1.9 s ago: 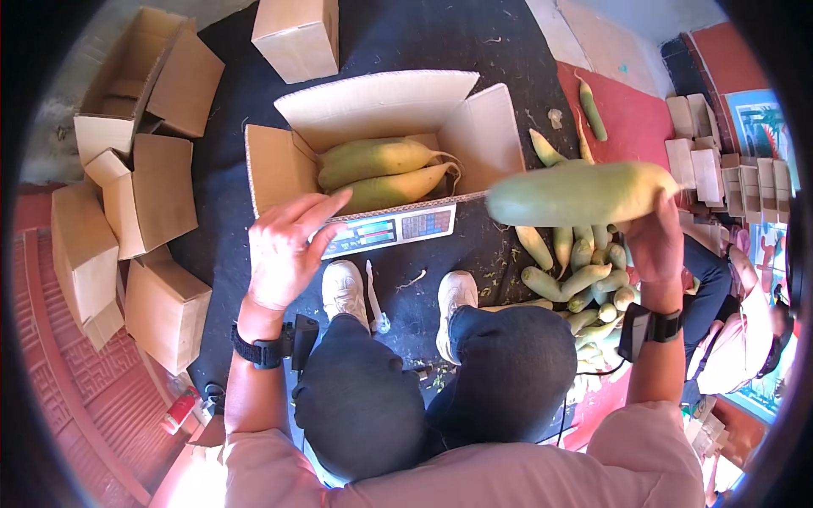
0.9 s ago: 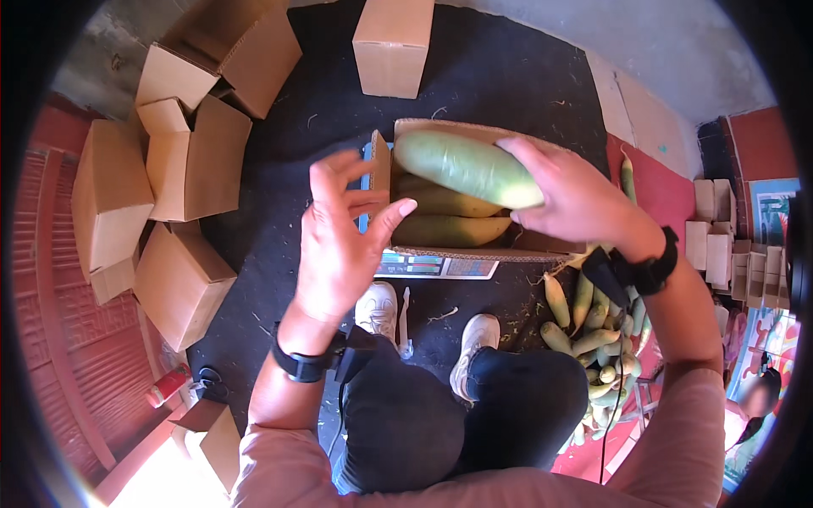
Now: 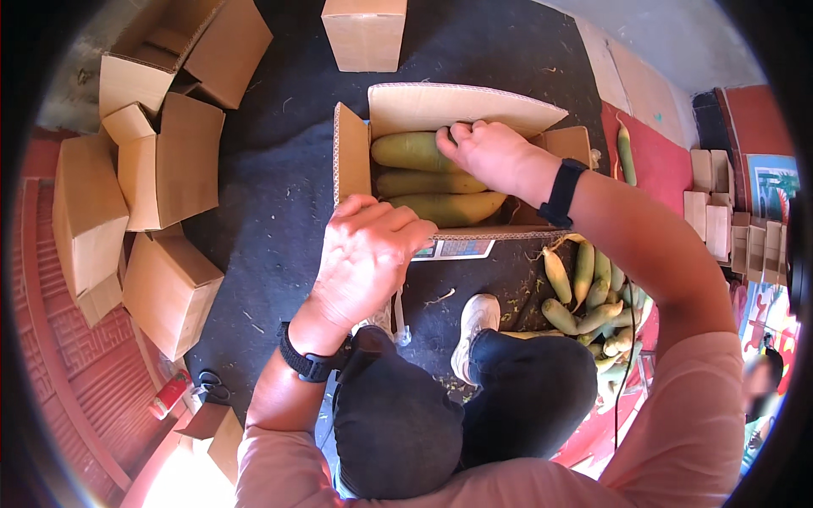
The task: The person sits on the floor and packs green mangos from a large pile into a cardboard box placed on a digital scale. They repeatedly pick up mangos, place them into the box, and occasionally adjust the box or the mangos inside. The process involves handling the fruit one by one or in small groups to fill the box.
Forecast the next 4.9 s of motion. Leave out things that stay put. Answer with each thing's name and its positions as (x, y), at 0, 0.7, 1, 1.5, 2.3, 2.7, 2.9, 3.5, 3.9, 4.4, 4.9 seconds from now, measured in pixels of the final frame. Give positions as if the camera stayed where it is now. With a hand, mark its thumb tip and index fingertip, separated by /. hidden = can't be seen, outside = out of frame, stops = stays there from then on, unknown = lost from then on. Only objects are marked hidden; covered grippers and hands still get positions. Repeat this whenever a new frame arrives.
short green and yellow radish: (556, 273) (556, 273) (556, 273) (556, 273) (551, 269) (646, 195) (534, 189) (457, 211) stops
left hand: (417, 241)/(425, 232) (302, 280)/(306, 259) (302, 378)/(301, 368) (349, 373)/(362, 344) (358, 375)/(371, 352) (387, 256)/(401, 224) (396, 251)/(401, 242) (397, 244)/(401, 237) (313, 283)/(314, 258) (287, 400)/(279, 382) (323, 380)/(325, 358)
right hand: (467, 155)/(442, 129) (625, 187)/(629, 154) (582, 334)/(582, 322) (553, 341)/(554, 336) (550, 292)/(566, 271) (641, 231)/(653, 181) (561, 203)/(545, 149) (518, 181)/(486, 155) (616, 293)/(617, 278) (599, 339)/(597, 328) (609, 325)/(608, 313)

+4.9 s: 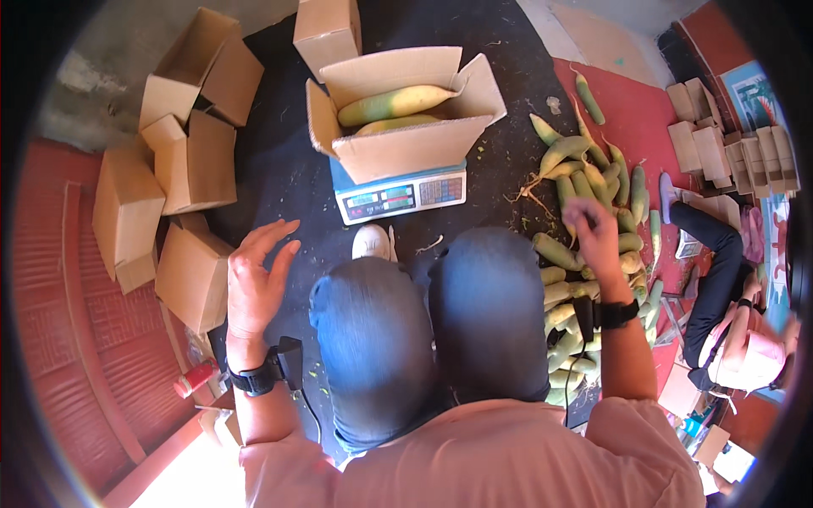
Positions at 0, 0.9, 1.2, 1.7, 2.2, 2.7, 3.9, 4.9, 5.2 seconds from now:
short green and yellow radish: (398, 124) (409, 129) (568, 119) (528, 208) stops
long green and yellow radish: (554, 250) (554, 250) (554, 250) (554, 250) (547, 258) (581, 160) (380, 127) stops
left hand: (293, 245)/(293, 223) (350, 159)/(360, 151) (345, 157)/(355, 148) (332, 158)/(335, 148) (328, 154)/(335, 145) (350, 156)/(358, 146) (306, 169)/(309, 140) (275, 249)/(269, 217) (321, 154)/(308, 105)
right hand: (574, 211)/(569, 200) (437, 130)/(438, 121) (581, 149)/(572, 141) (540, 240)/(533, 252) (539, 249)/(533, 257) (591, 207)/(584, 186) (568, 162)/(564, 151) (522, 202)/(516, 190) (426, 149)/(410, 124)

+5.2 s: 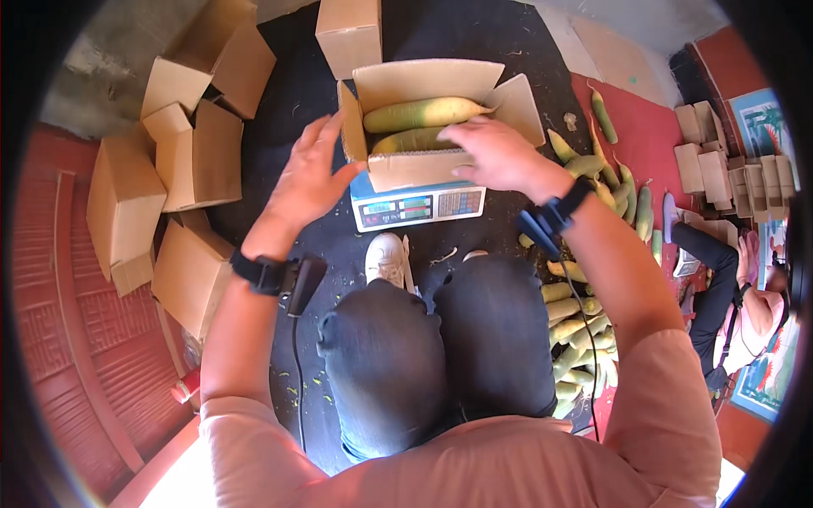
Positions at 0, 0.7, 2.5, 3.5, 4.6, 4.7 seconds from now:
open cardboard box: (434, 127) (506, 175) (521, 461) hidden hidden hidden
open cardboard box: (124, 206) (124, 206) (124, 206) (124, 206) (127, 216) (124, 226)
left hand: (352, 163)/(342, 108) (448, 105)/(440, 88) (444, 204)/(458, 155) (230, 349)/(220, 339) (130, 274)/(126, 272) (126, 280)/(124, 276)
right hand: (461, 166)/(446, 137) (564, 218)/(560, 202) (509, 445)/(523, 445) (549, 346)/(553, 330) (599, 301)/(598, 289) (602, 296)/(600, 285)

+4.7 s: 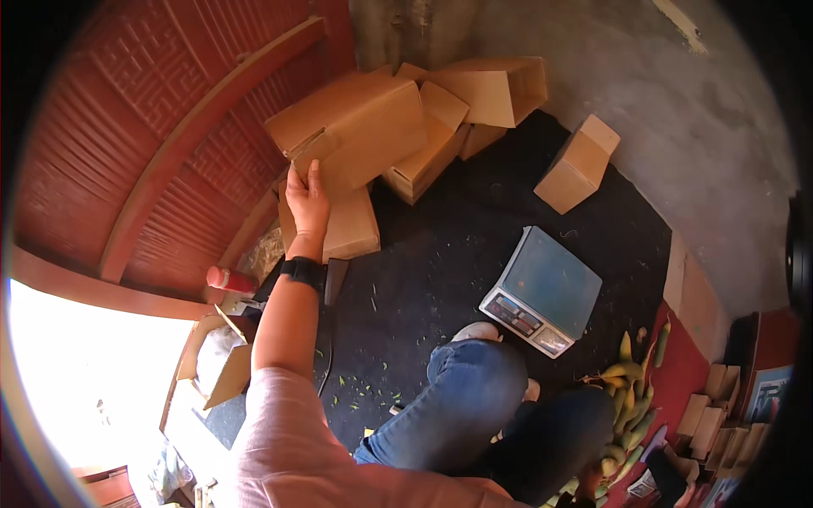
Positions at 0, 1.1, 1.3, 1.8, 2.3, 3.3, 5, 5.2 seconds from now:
open cardboard box: (349, 127) (593, 252) (585, 274) (584, 273) (572, 274) (593, 282) (593, 284) (597, 287)
thick tapered green and yellow radish: (546, 435) (546, 435) (546, 435) (546, 435) (546, 435) (684, 341) (552, 300) (552, 300)
left hand: (313, 163)/(310, 156) (562, 241)/(568, 208) (554, 257)/(553, 225) (556, 263)/(559, 253) (542, 263)/(548, 252) (551, 281)/(555, 279) (547, 287)/(555, 288) (552, 284)/(560, 284)
right hand: (585, 461)/(588, 454) (639, 299)/(636, 285) (624, 323)/(621, 311) (652, 363)/(648, 354) (533, 446)/(546, 437) (686, 342)/(690, 326) (623, 280)/(617, 260) (654, 350)/(655, 346)

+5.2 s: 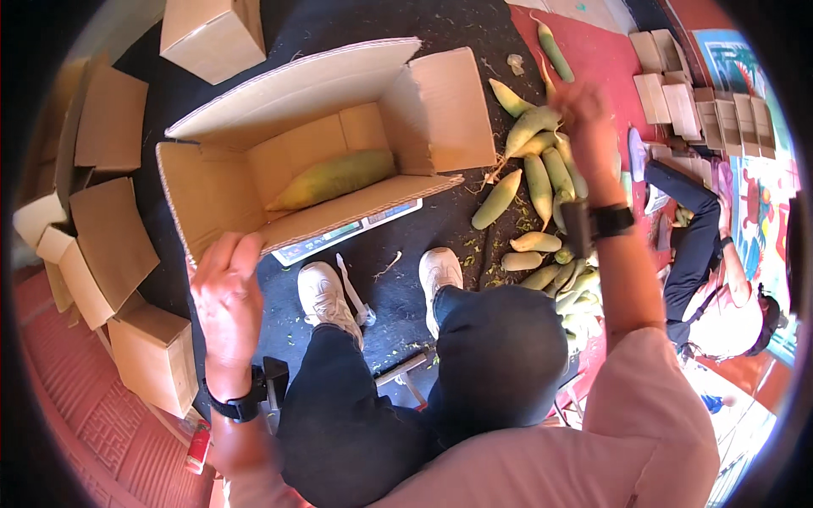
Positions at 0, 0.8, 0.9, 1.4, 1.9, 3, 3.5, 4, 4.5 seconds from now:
open cardboard box: (324, 152) (325, 151) (317, 150) (297, 161) (317, 152) (331, 142) (302, 155) (295, 157) (290, 161)
short green and yellow radish: (497, 199) (577, 152) (582, 113) (307, 149) (295, 158) stops
green and yellow radish with a long root: (539, 189) (539, 189) (539, 189) (539, 189) (539, 189) (539, 190) (677, 131) (325, 137) (334, 146)
left hand: (249, 256)/(254, 245) (260, 256)/(262, 256) (262, 256)/(263, 258) (273, 265)/(276, 257) (251, 258)/(259, 247) (247, 258)/(256, 239) (262, 257)/(265, 252) (267, 262)/(273, 251) (270, 264)/(271, 256)
right hand: (558, 102)/(555, 94) (577, 180)/(568, 145) (584, 168)/(584, 97) (336, 152)/(308, 125) (505, 9)/outside (533, 200)/(544, 172) (721, 192)/(715, 161) (344, 129)/(357, 104) (363, 166)/(335, 126)

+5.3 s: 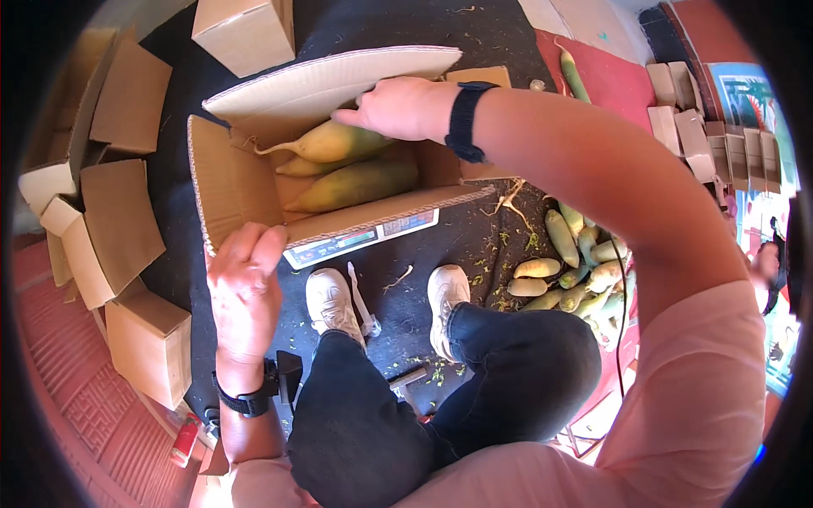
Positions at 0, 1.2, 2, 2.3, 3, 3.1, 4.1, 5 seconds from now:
open cardboard box: (343, 150) (392, 147) (378, 146) (355, 151) (309, 167) (311, 165) (369, 176) (342, 215)
plump green and yellow radish: (561, 237) (560, 233) (550, 240) (569, 208) (375, 127) (352, 149) (345, 184) (345, 184)
left hand: (263, 256)/(277, 238) (260, 242)/(271, 229) (262, 249)/(273, 233) (270, 249)/(283, 237) (283, 260)/(291, 250) (289, 259)/(297, 249) (269, 245)/(278, 230) (203, 271)/(183, 248)
right hand: (380, 118)/(349, 115) (556, 240)/(569, 224) (543, 246)/(543, 228) (603, 214)/(601, 209) (466, 169)/(438, 81) (424, 168)/(399, 104) (605, 171)/(604, 156) (624, 267)/(619, 266)

